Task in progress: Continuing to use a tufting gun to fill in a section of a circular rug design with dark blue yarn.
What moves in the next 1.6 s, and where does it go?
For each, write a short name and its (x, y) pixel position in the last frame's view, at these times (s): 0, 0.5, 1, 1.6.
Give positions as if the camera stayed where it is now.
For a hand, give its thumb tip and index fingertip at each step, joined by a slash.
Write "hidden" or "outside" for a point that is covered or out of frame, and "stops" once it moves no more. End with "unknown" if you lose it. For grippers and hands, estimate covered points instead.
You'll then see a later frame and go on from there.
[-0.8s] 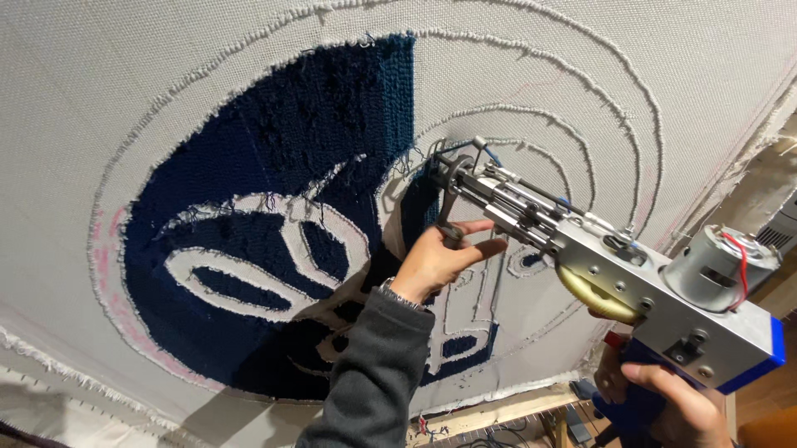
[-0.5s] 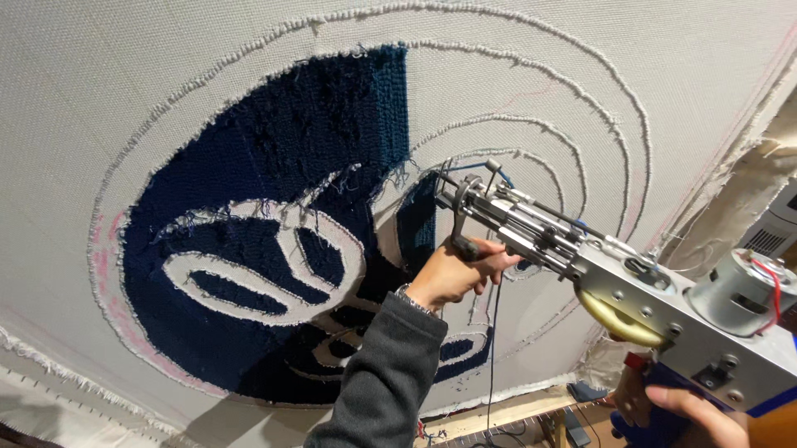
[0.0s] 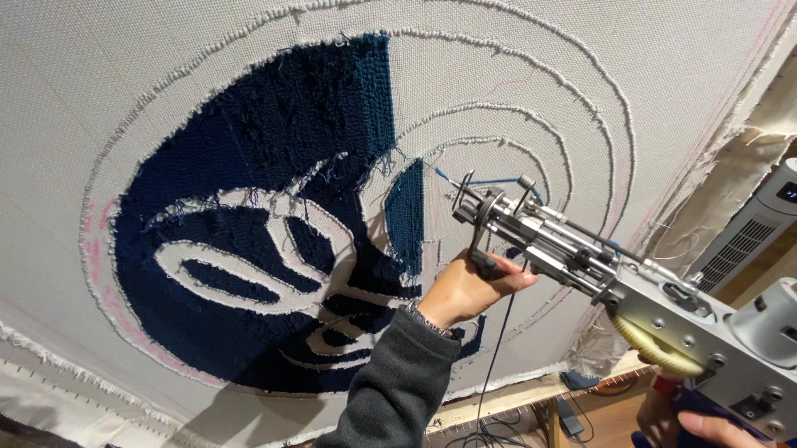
silver and blue tufting gun: (666, 324) (643, 344) (603, 332) (577, 316)
left hand: (536, 284)/(524, 280) (530, 321)/(523, 326) (506, 328)/(496, 334) (495, 305)/(483, 314)
right hand: (720, 406)/(698, 407) (672, 432)/(641, 407) (633, 423)/(626, 409) (606, 400)/(589, 387)

